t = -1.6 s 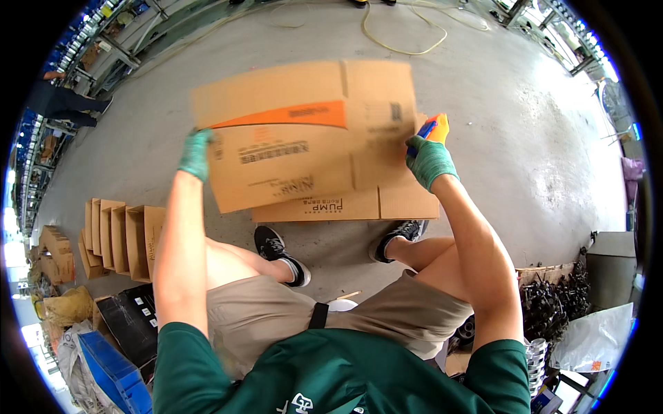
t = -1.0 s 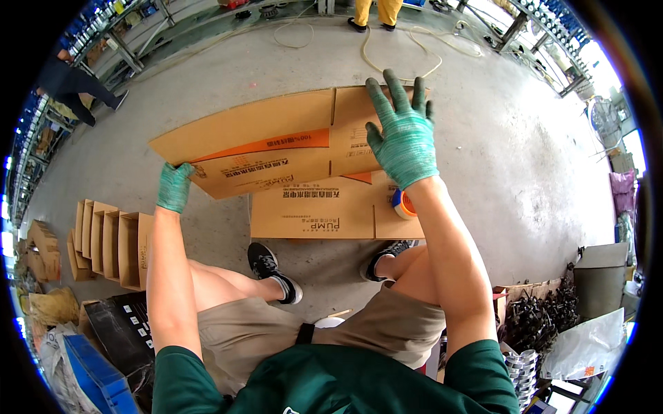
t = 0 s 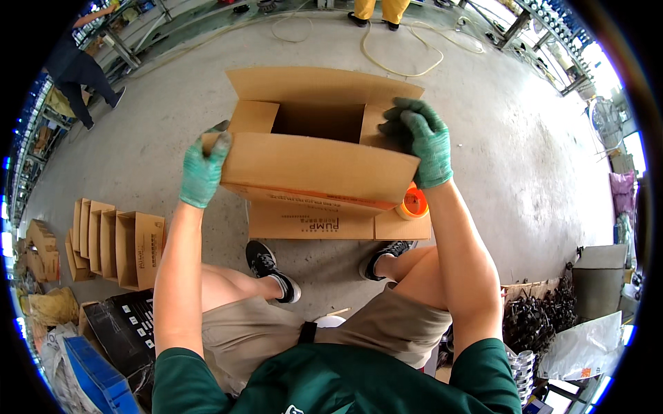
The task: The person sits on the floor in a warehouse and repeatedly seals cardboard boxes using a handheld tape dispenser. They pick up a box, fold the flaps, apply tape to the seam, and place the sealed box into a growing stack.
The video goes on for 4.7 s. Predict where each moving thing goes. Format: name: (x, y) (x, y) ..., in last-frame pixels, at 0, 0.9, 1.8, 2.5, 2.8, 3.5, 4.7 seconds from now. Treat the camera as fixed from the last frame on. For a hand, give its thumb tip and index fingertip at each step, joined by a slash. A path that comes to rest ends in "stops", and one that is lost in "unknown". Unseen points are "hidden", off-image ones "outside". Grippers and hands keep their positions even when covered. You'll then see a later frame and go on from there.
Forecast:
blue and orange tape dispenser: (412, 202) (412, 202) (423, 157) (366, 135) (366, 133) (348, 134) (497, 154)
cardboard box with orange stripe: (321, 145) (321, 158) (326, 160) (322, 161) (314, 165) (315, 163) (321, 160)
left hand: (230, 140)/(223, 131) (241, 137)/(231, 117) (245, 143)/(241, 118) (247, 140)/(237, 114) (298, 126)/(322, 148) (200, 140)/(208, 140) (248, 136)/(252, 120)
right hand: (405, 115)/(395, 103) (381, 142)/(383, 117) (405, 171)/(405, 162) (392, 122)/(378, 119) (394, 118)/(394, 128) (365, 123)/(371, 126) (508, 151)/(511, 149)

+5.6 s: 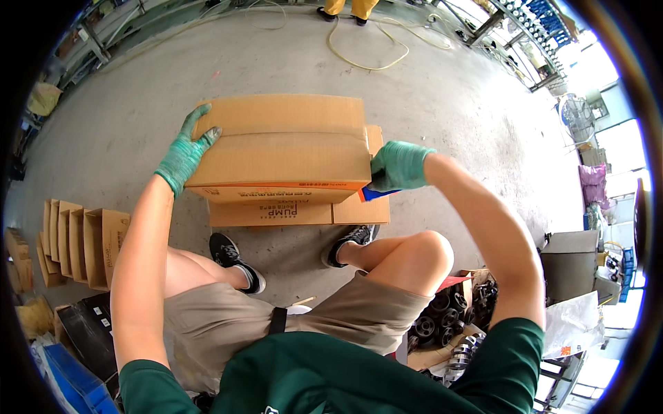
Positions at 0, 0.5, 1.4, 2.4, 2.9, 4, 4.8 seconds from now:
blue and orange tape dispenser: (377, 189) (372, 172) (372, 172) (372, 172) (362, 151) (366, 160) (370, 155)
cardboard box with orange stripe: (282, 148) (278, 149) (275, 147) (123, 243) stops
cardboard box with orange stripe: (298, 211) (298, 211) (298, 211) (298, 211) (298, 211) (298, 211) (296, 169)
left hand: (221, 128)/(213, 109) (223, 131)/(213, 111) (187, 114)/(199, 122) (124, 285)/(128, 278) (161, 277)/(152, 265) (205, 166)/(207, 157) (216, 157)/(218, 152)
right hand: (382, 173)/(379, 172) (375, 144)/(371, 135) (356, 152)/(363, 129) (354, 144)/(349, 113) (339, 177)/(330, 165) (371, 181)/(367, 158) (360, 179)/(356, 172)

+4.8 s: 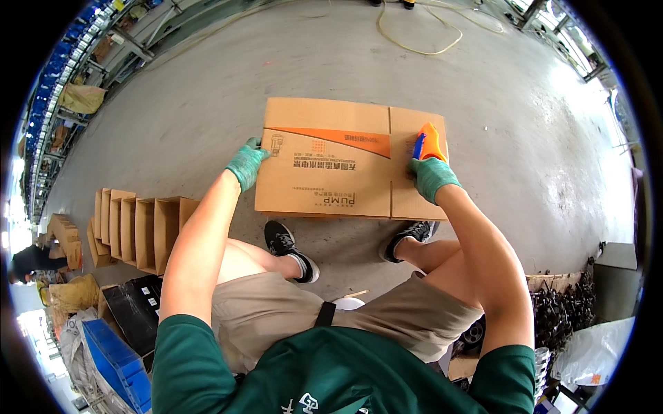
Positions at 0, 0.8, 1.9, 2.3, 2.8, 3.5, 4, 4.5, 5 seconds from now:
blue and orange tape dispenser: (429, 145) (427, 182) (427, 182) (427, 182) (427, 182) (445, 145) (372, 106) (375, 103) (369, 104)
cardboard box with orange stripe: (350, 159) (308, 123) (324, 121) (329, 130) (337, 135) (346, 138) (342, 140) (331, 140) (331, 140)
left hand: (268, 147)/(270, 142) (206, 145)/(206, 130) (246, 121)/(235, 109) (260, 120)/(242, 98) (251, 116)/(248, 97) (261, 113)/(260, 94) (253, 119)/(251, 100) (294, 105)/(319, 120) (308, 103)/(319, 112)
right hand: (419, 170)/(414, 162) (400, 106)/(400, 64) (416, 75)/(424, 58) (402, 96)/(406, 86) (402, 114)/(402, 95) (440, 142)/(438, 143) (395, 78)/(383, 76) (404, 83)/(408, 98) (396, 89)/(399, 99)

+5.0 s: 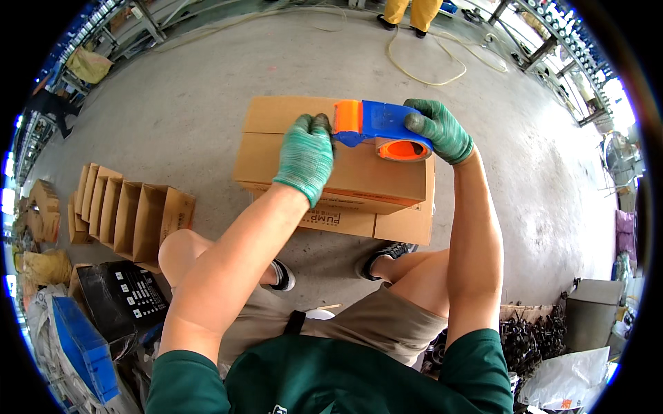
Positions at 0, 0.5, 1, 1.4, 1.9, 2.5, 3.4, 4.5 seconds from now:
blue and orange tape dispenser: (382, 129) (364, 129) (363, 129) (498, 163) (456, 156) (430, 169) hidden (397, 195)
cardboard box with orange stripe: (331, 155) (332, 155) (331, 156) (334, 152) (342, 151) (341, 153) (335, 160) (176, 213)
left hand: (317, 116)/(325, 127) (228, 128)/(234, 128) (266, 117)/(268, 101) (268, 120)/(272, 104) (276, 125)/(271, 105) (285, 126)/(272, 100) (257, 113)/(258, 124) (160, 269)/(164, 262)
right hand: (402, 118)/(402, 127) (376, 121)/(385, 125) (376, 121)/(387, 127) (506, 156)/(510, 160) (454, 156)/(450, 146) (412, 187)/(419, 167) (410, 155)/(418, 142) (387, 133)/(381, 98)

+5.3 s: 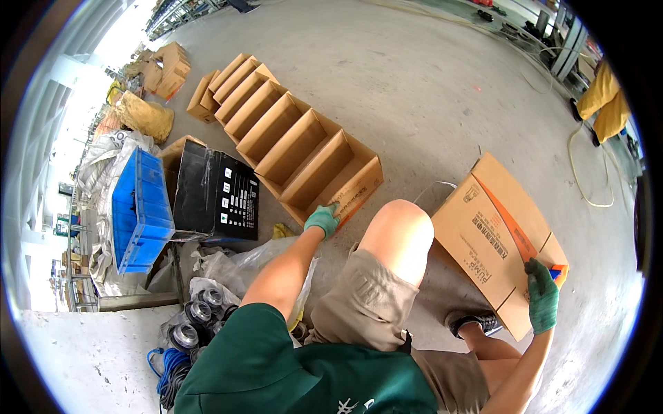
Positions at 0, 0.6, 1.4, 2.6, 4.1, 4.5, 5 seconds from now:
blue and orange tape dispenser: (557, 273) (552, 270) (555, 282) (561, 328) (561, 328) (561, 328) (559, 290)
cardboard box with orange stripe: (295, 151) (261, 116) (294, 125) stops
cardboard box with orange stripe: (334, 181) (292, 136) (359, 166) stops
cardboard box with orange stripe: (497, 243) (497, 243) (496, 239) (526, 213) (534, 231) stops
open cardboard box: (270, 129) (241, 102) (277, 109) stops
open cardboard box: (253, 111) (230, 90) (269, 97) stops
left hand: (339, 219)/(337, 205) (314, 164)/(310, 154) (451, 181)/(449, 178) (420, 130)/(432, 114) (509, 172)/(513, 133) (500, 162)/(506, 142) unknown
right hand: (533, 277)/(532, 264) (527, 279)/(525, 267) (528, 286)/(533, 280) (582, 260)/(601, 237) (574, 254)/(578, 244) (564, 258)/(575, 243) (544, 290)/(548, 281)

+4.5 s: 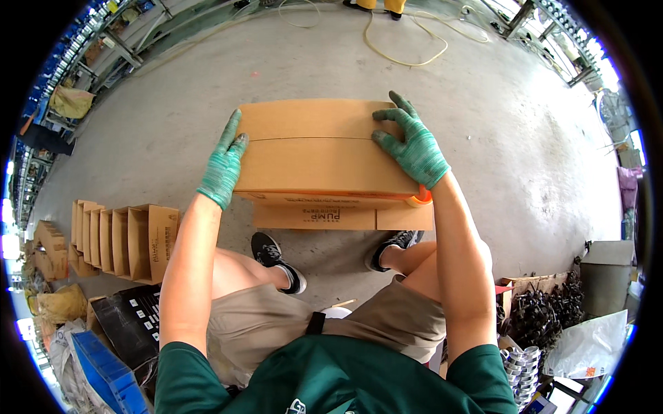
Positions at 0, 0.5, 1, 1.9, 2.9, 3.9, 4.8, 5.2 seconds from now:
blue and orange tape dispenser: (421, 196) (421, 159) (416, 97) (364, 130) (342, 131) (489, 156) (430, 149) hidden
right hand: (378, 137)/(380, 114) (413, 171)/(413, 160) (444, 91)/(436, 75) (389, 110)/(394, 122) (361, 122)/(371, 121) (502, 154)/(509, 153) (427, 150)/(437, 149) (414, 148)/(416, 143)

